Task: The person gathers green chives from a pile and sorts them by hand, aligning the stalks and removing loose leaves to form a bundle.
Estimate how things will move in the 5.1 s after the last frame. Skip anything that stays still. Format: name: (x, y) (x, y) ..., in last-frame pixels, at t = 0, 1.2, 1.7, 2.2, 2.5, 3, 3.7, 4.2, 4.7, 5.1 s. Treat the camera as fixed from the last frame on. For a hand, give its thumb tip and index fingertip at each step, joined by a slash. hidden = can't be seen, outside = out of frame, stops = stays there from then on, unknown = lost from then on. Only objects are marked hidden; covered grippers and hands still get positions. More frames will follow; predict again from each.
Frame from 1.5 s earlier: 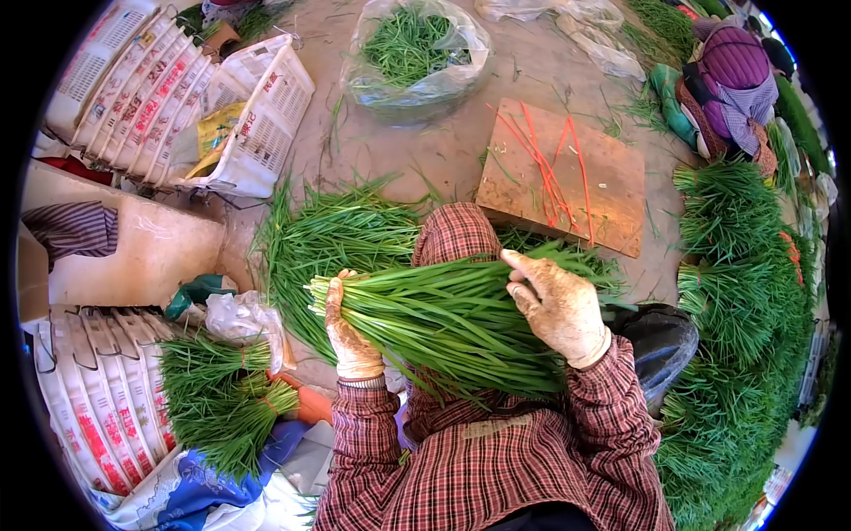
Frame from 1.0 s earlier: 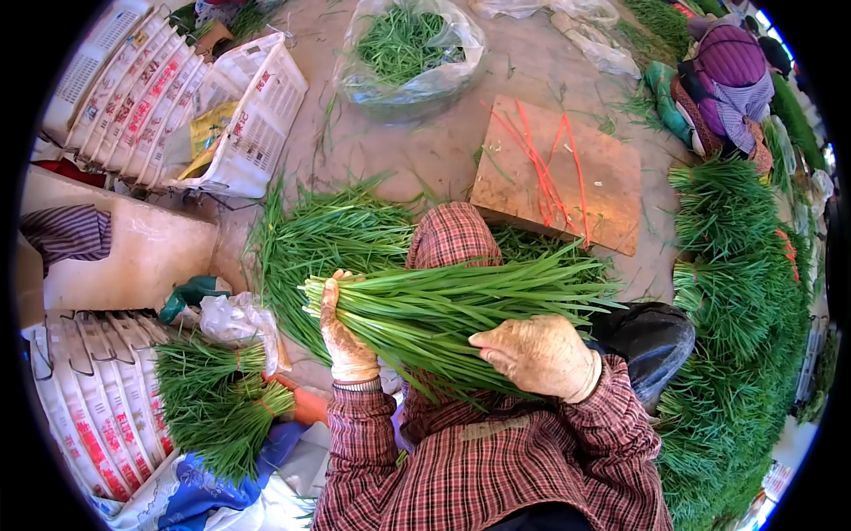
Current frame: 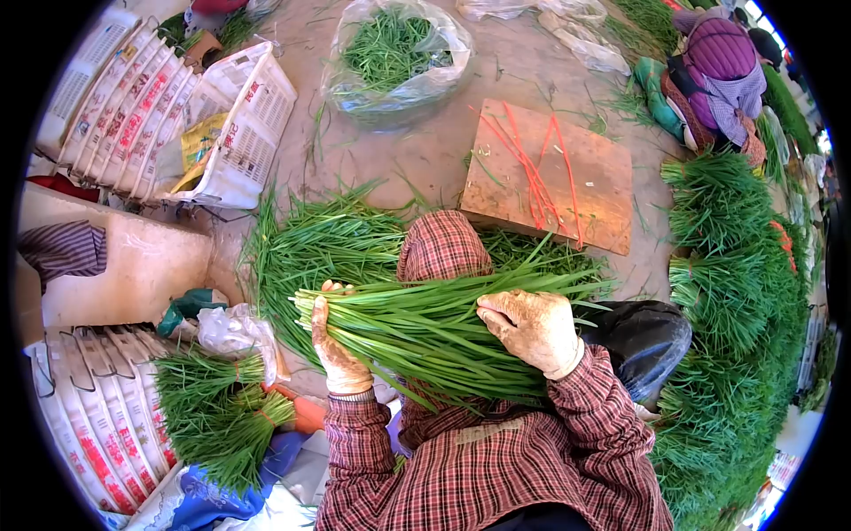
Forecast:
bunch of green chives: (432, 332) (424, 333) (426, 332) (422, 329) (420, 327) (384, 335) (363, 334) (374, 351) (384, 353) (393, 353)
left hand: (317, 303)/(328, 284) (309, 319)/(322, 277) (311, 316)/(324, 279) (317, 314)/(325, 286) (319, 316)/(328, 283) (319, 326)/(325, 291) (328, 334)/(326, 287) (333, 341)/(334, 292) (334, 340)/(338, 279) (333, 348)/(341, 284)
right hand: (482, 315)/(486, 304) (512, 366)/(514, 358) (557, 371)/(562, 358) (568, 355)/(562, 337) (568, 324)/(568, 303) (411, 350)/(399, 329) (370, 362)/(358, 338) (366, 326)/(358, 305) (366, 319)/(359, 303) (346, 300)/(336, 288)

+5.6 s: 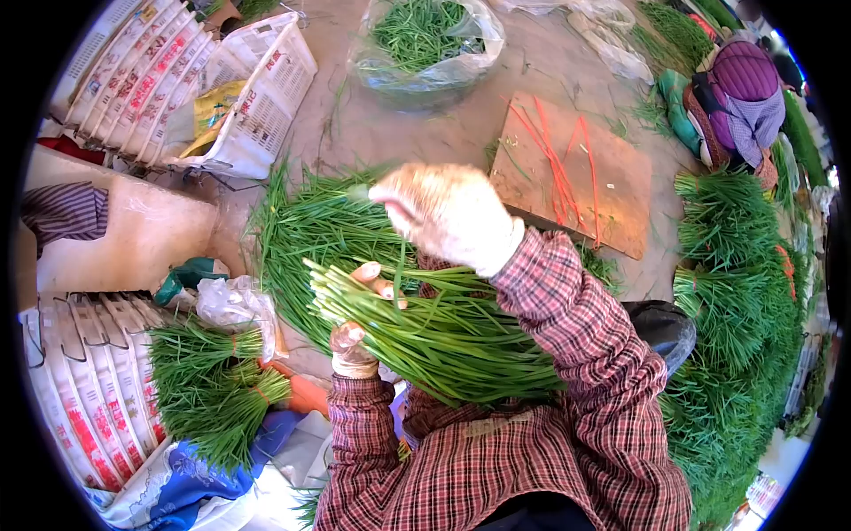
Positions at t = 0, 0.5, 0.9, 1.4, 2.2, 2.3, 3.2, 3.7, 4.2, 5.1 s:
bunch of green chives: (436, 332) (450, 326) (448, 323) (417, 327) (399, 342) (398, 348) (424, 352) (435, 356) (363, 290) (377, 293)
single loose chive leaf: (402, 255) (494, 150) (458, 178) hidden hidden hidden hidden hidden hidden hidden
left hand: (357, 332)/(370, 264) (355, 323)/(367, 264) (358, 320)/(369, 261) (362, 304)/(361, 254) (363, 312)/(351, 267) (365, 316)/(346, 261) (377, 327)/(363, 285) (386, 324)/(373, 289) (216, 283)/(212, 257) (528, 336)/(545, 318)
right hand: (391, 209)/(383, 195) (512, 101)/(511, 78) (505, 112)/(507, 85) (398, 292)/(395, 238) (385, 307)/(366, 270) (387, 316)/(367, 277) (329, 315)/(331, 284) (327, 297)/(316, 252) (488, 277)/(473, 220) (552, 260)/(543, 224)

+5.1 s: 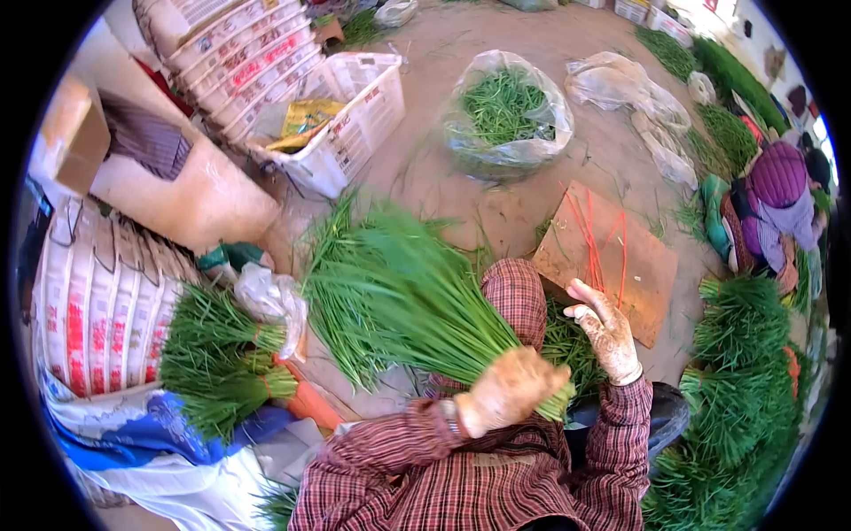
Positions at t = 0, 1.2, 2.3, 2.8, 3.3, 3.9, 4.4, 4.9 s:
bunch of green chives: (432, 312) (447, 328) (460, 296) (499, 266) (551, 335) (551, 369) (546, 368) (614, 358)
left hand: (544, 376)/(562, 362) (560, 374)/(563, 365) (500, 269)/(492, 215) (461, 185)/(428, 87) (535, 281)/(535, 205) (559, 315)/(554, 260) (557, 309)/(555, 272) (635, 335)/(634, 319)
right hand: (576, 316)/(574, 287) (548, 337)/(545, 307) (579, 299)/(588, 260) (530, 267)/(547, 218) (555, 313)/(569, 300) (550, 313)/(558, 279) (537, 374)/(544, 327) (620, 348)/(631, 327)

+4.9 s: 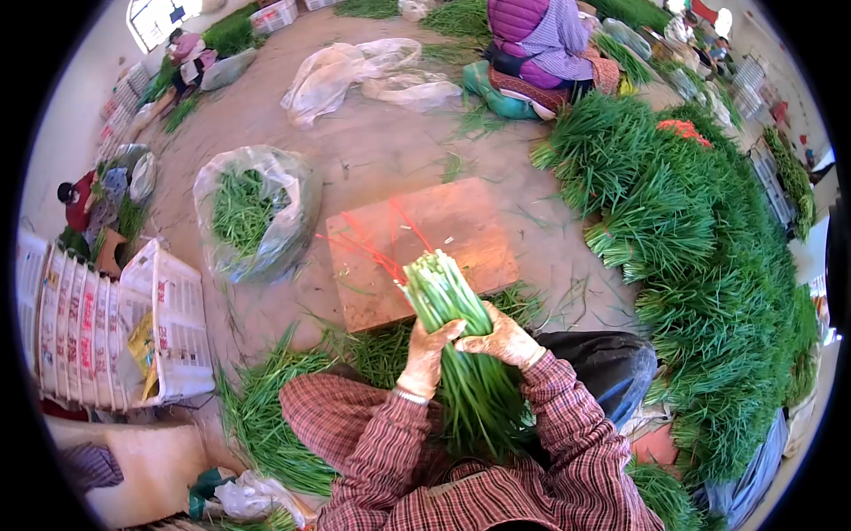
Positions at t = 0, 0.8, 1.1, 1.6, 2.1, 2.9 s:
bunch of green chives: (465, 356) (506, 365) (505, 364) (486, 372) (412, 367) (342, 285)
left hand: (462, 324)/(453, 305) (497, 331)/(492, 333) (503, 337)/(499, 329) (492, 360)/(490, 320) (375, 323)/(367, 279) (255, 335)/(260, 325)
right hand: (458, 348)/(464, 306) (500, 348)/(501, 339) (497, 354)/(499, 341) (477, 383)/(469, 366) (402, 370)/(397, 348) (514, 265)/(478, 209)

